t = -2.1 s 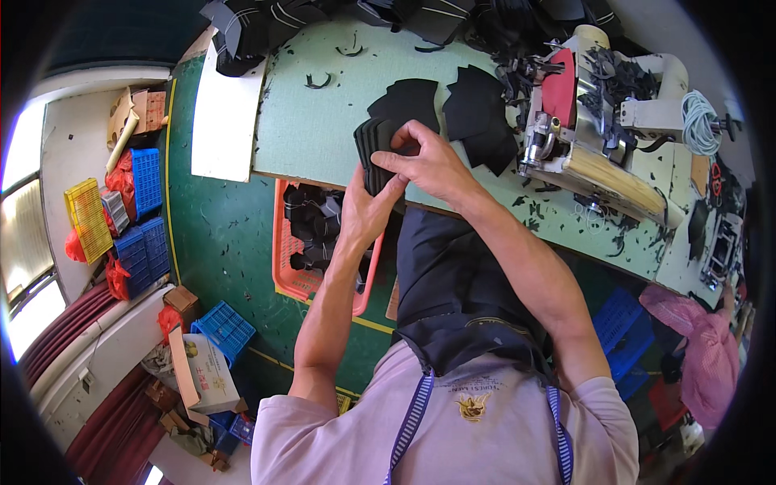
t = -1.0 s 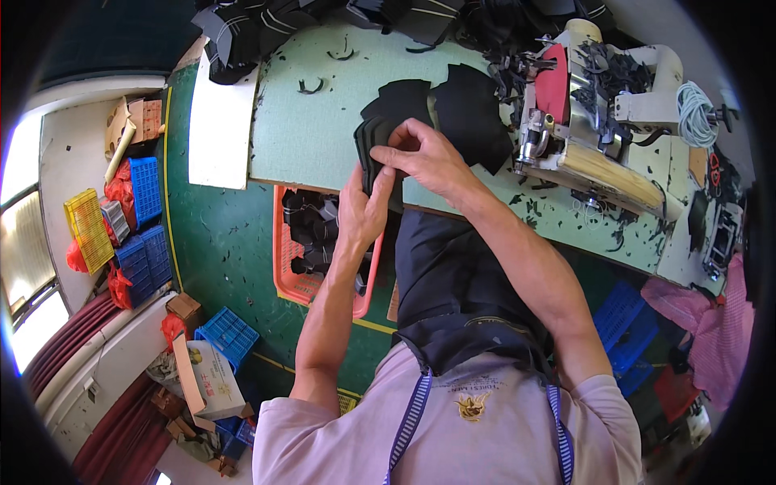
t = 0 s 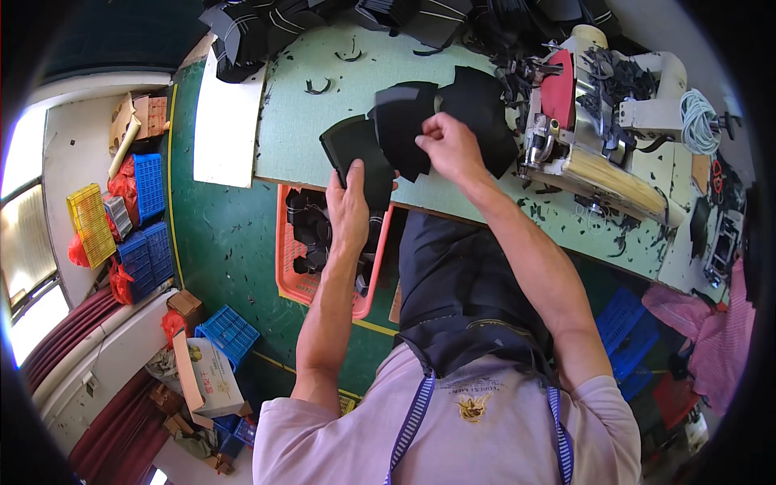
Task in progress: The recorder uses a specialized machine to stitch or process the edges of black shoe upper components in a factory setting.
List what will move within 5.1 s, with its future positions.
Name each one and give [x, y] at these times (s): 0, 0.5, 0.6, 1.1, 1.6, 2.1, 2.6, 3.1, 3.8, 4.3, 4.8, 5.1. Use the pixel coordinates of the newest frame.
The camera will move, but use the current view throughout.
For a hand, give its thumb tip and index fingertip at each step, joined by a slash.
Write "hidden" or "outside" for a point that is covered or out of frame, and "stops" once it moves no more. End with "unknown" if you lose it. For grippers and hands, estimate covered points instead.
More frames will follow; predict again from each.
stack of black shoe upper pieces: [358, 158] [332, 162] [339, 161] [343, 163] [380, 158] [349, 156] [342, 150] [412, 112] [380, 122] [391, 135] [436, 155] [541, 186]
left hand: [356, 159]/[367, 153] [338, 159]/[340, 155] [340, 161]/[342, 156] [345, 166]/[354, 155] [383, 162]/[384, 155] [365, 162]/[371, 159] [348, 170]/[347, 165] [413, 118]/[399, 118] [378, 139]/[362, 124] [378, 155]/[373, 123] [413, 120]/[432, 102] [561, 171]/[557, 115]
right hand: [422, 135]/[428, 127] [418, 122]/[424, 98] [399, 144]/[396, 119] [464, 127]/[470, 120] [410, 162]/[417, 155] [419, 144]/[424, 139] [411, 128]/[432, 113] [475, 112]/[498, 89] [401, 150]/[409, 113] [408, 150]/[400, 97] [456, 184]/[448, 145] [555, 209]/[538, 174]

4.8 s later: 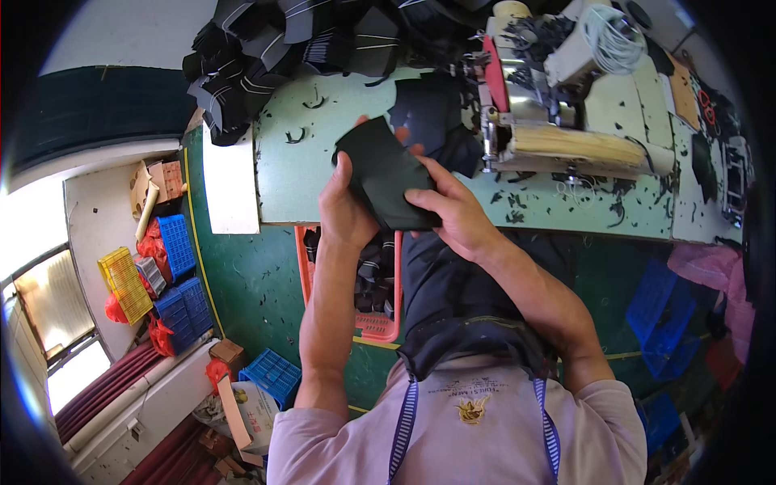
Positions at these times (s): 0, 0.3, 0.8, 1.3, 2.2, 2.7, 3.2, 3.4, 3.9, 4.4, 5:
stack of black shoe upper pieces: [387, 173] [480, 173] [507, 165] [529, 157] [528, 154] [539, 156] [548, 158] [545, 159] [561, 163] [566, 172] [493, 294]
left hand: [353, 150]/[375, 129] [478, 153]/[478, 102] [512, 126]/[499, 117] [525, 119]/[512, 110] [515, 117]/[504, 104] [528, 115]/[513, 108] [525, 116]/[512, 109] [521, 115]/[506, 109] [516, 122]/[511, 110] [538, 154]/[525, 125] [467, 277]/[466, 250]
right hand: [408, 194]/[400, 162] [502, 191]/[487, 164] [542, 181]/[528, 166] [559, 175]/[553, 161] [559, 182]/[556, 170] [562, 186]/[562, 167] [570, 187]/[569, 168] [567, 188]/[567, 169] [577, 194]/[580, 171] [561, 204]/[567, 175] [510, 301]/[510, 262]

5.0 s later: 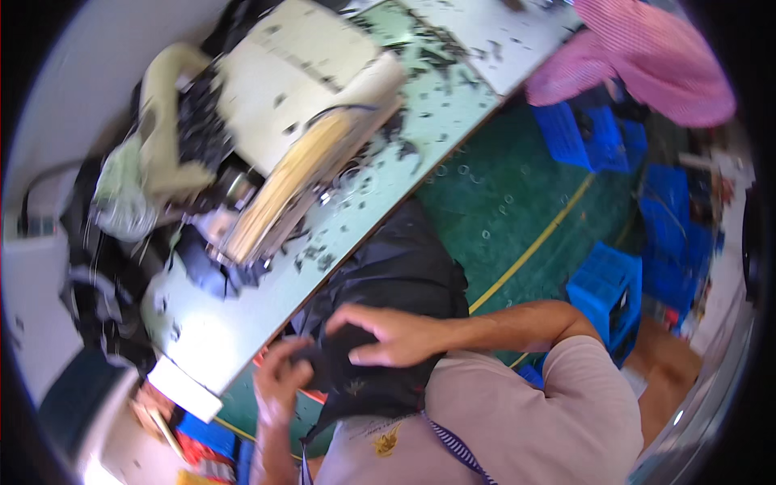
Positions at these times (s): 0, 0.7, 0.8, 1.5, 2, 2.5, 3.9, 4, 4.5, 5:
stack of black shoe upper pieces: [338, 355] [269, 236] [272, 230] [271, 225] [275, 221] [274, 217] [292, 198] [289, 201] [298, 190] [312, 208]
left hand: [307, 362]/[300, 336] [242, 212]/[237, 215] [241, 219]/[241, 216] [231, 233]/[237, 224] [236, 225]/[238, 217] [237, 222]/[235, 216] [242, 228]/[242, 221] [241, 230]/[239, 225] [239, 226]/[237, 221] [303, 263]/[291, 241]
right hand: [351, 353]/[328, 325] [298, 212]/[298, 203] [302, 212]/[301, 203] [305, 217]/[307, 191] [311, 210]/[316, 182] [314, 210]/[322, 182] [334, 198]/[335, 171] [330, 200]/[329, 171] [330, 201]/[327, 169] [336, 241]/[329, 194]

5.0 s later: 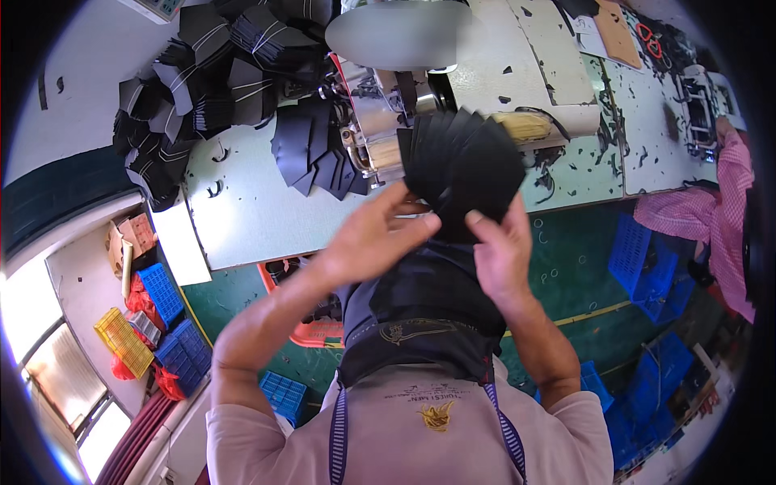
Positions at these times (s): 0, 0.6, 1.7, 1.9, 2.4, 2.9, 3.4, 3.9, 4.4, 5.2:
stack of black shoe upper pieces: [463, 170] [401, 333] [361, 167] [357, 163] [374, 155] [382, 146] [392, 144] [399, 140] [411, 135] [451, 134]
left hand: [425, 211]/[415, 183] [387, 337]/[396, 296] [383, 139]/[380, 134] [380, 131]/[365, 132] [385, 130]/[378, 123] [390, 131]/[379, 122] [385, 134]/[381, 120] [385, 138]/[384, 129] [393, 130]/[388, 121] [378, 132]/[371, 124]
right hand: [468, 212]/[483, 169] [420, 339]/[405, 296] [480, 117]/[469, 89] [491, 135]/[482, 121] [482, 126]/[468, 112] [481, 120]/[460, 108] [484, 118]/[462, 99] [483, 116]/[461, 96] [490, 119]/[463, 98] [511, 123]/[476, 99]

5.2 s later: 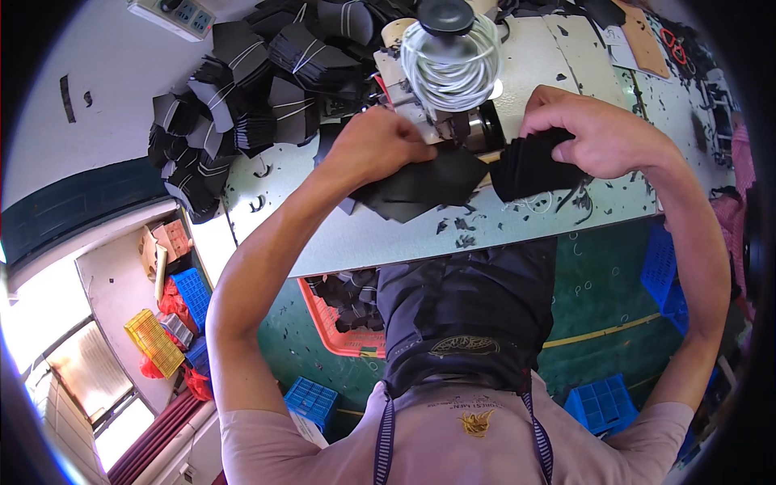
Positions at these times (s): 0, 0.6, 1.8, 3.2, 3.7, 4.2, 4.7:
stack of black shoe upper pieces: [503, 170] [477, 223] [573, 92] stops
stack of black shoe upper pieces: [330, 142] [330, 142] [364, 166] [346, 213] [324, 223] [365, 248] [443, 227]
left hand: [429, 158]/[420, 148] [454, 182]/[460, 176] [353, 176]/[324, 177] [352, 235]/[340, 196] [338, 210]/[336, 199] [339, 226]/[354, 145] [423, 174]/[424, 150]
right hand: [555, 152]/[522, 127] [522, 222]/[497, 187] [552, 139]/[549, 104] [387, 210]/[378, 155] [358, 225]/[366, 184] [424, 238]/[399, 208] [460, 234]/[458, 205]

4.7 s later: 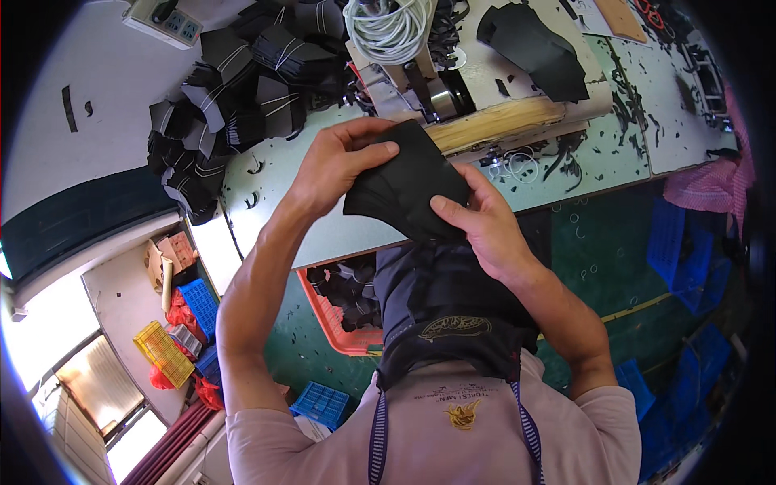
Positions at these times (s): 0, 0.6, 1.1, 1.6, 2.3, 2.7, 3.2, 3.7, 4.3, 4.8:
stack of black shoe upper pieces: [409, 182] [425, 165] [428, 160] [435, 154] [444, 151] [451, 150] [463, 149] [481, 147] [421, 319] [393, 183]
left hand: [391, 143]/[395, 125] [402, 133]/[400, 125] [406, 130]/[396, 124] [407, 126]/[402, 122] [404, 130]/[398, 126] [407, 126]/[398, 123] [409, 126]/[402, 117] [412, 128]/[406, 122] [411, 340]/[428, 298] [396, 145]/[391, 130]
right hand: [435, 198]/[433, 173] [465, 174]/[458, 159] [465, 173]/[462, 153] [468, 172]/[469, 149] [475, 166]/[479, 145] [483, 169]/[485, 147] [492, 171]/[495, 145] [495, 179]/[501, 151] [434, 326]/[423, 275] [408, 183]/[390, 184]

